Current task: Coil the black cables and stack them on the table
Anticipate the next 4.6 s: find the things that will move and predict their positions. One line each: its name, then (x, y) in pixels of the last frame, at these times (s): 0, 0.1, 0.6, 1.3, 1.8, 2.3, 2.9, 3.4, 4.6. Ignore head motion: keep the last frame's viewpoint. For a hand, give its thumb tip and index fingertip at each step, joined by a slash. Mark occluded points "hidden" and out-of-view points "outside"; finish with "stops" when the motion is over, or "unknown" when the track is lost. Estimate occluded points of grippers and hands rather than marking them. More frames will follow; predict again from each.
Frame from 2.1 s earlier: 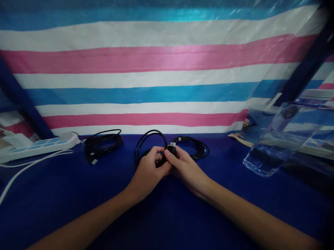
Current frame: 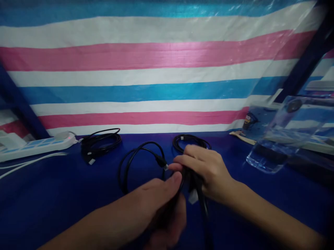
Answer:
black HDMI cable: (170, 182) (173, 182) (180, 187) (175, 168) (168, 182) (168, 186) (173, 164) (167, 172) (168, 181)
left hand: (180, 169)/(172, 232) (163, 158)/(161, 183) (167, 159)/(172, 155) (154, 145)/(170, 153) (151, 143)/(137, 180) (155, 151)/(159, 165) (180, 184)/(182, 175) (150, 147)/(151, 164) (161, 150)/(147, 168)
right hand: (176, 168)/(173, 167) (179, 156)/(176, 161) (191, 162)/(176, 132) (187, 146)/(180, 135) (167, 165)/(165, 171) (166, 173)/(171, 182) (180, 149)/(175, 148) (174, 154)/(170, 154) (167, 169)/(160, 172)

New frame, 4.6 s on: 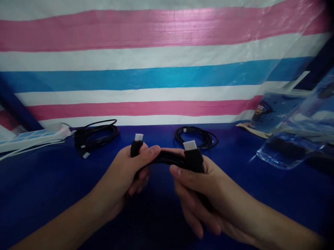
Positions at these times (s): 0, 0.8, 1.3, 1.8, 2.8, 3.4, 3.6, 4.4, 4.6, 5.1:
black HDMI cable: (168, 174) (169, 190) (86, 114) (109, 133) (139, 130) (139, 131) (138, 131) (141, 128) stops
black HDMI cable: (196, 138) (196, 138) (196, 138) (196, 138) (196, 138) (196, 138) (196, 138) (196, 138) (196, 138) (214, 154)
black HDMI cable: (97, 137) (97, 137) (97, 137) (97, 137) (137, 135) stops
left hand: (161, 144)/(144, 166) (177, 180)/(158, 203) (90, 117)/(85, 117) (106, 132)/(110, 127) (140, 120)/(143, 119) (138, 122)/(142, 116) (137, 121)/(140, 118) (142, 118)/(140, 118) (140, 114)/(139, 116) (157, 181)/(171, 176)
right hand: (169, 169)/(159, 172) (172, 184)/(166, 189) (96, 106)/(98, 112) unknown

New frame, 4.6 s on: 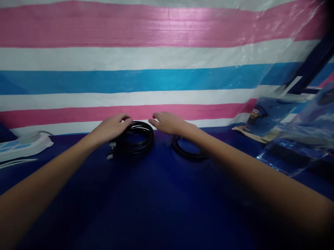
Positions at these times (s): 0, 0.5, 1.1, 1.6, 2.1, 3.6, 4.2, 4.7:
black HDMI cable: (191, 147) (197, 167) (163, 230) (170, 215) (188, 224) (213, 205) (209, 201) (201, 215)
left hand: (133, 119)/(133, 122) (154, 204)/(171, 198) (134, 163)/(149, 192) (205, 249)/outside outside/(215, 241) (155, 201)/(159, 159) outside unknown
right hand: (150, 122)/(154, 122) (189, 190)/(195, 185) (188, 174)/(181, 173) (207, 243)/outside unknown

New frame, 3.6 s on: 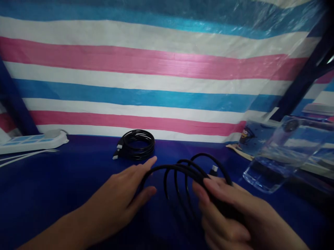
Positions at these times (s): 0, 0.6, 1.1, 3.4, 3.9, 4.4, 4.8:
black HDMI cable: (190, 191) (189, 190) (180, 193) (160, 228) (175, 200) (184, 205) (180, 198)
left hand: (151, 190)/(157, 160) (158, 246)/outside unknown
right hand: (202, 182)/(199, 204) (194, 173)/(199, 206) (185, 183)/(165, 174) (189, 210)/(167, 176) (179, 180)/(203, 204) (185, 178)/(205, 199) (182, 168)/(186, 199)

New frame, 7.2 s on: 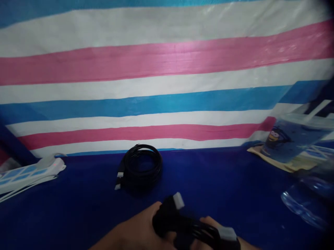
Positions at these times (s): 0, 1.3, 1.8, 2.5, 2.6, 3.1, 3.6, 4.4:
black HDMI cable: (193, 229) outside outside outside outside outside (171, 198) (144, 162)
left hand: outside/(165, 242) (181, 246)/outside outside outside outside outside (152, 184)/(151, 169) (138, 152)/(141, 149)
right hand: outside outside/(198, 243) outside outside outside outside (173, 196)/(168, 190) (150, 150)/(163, 158)

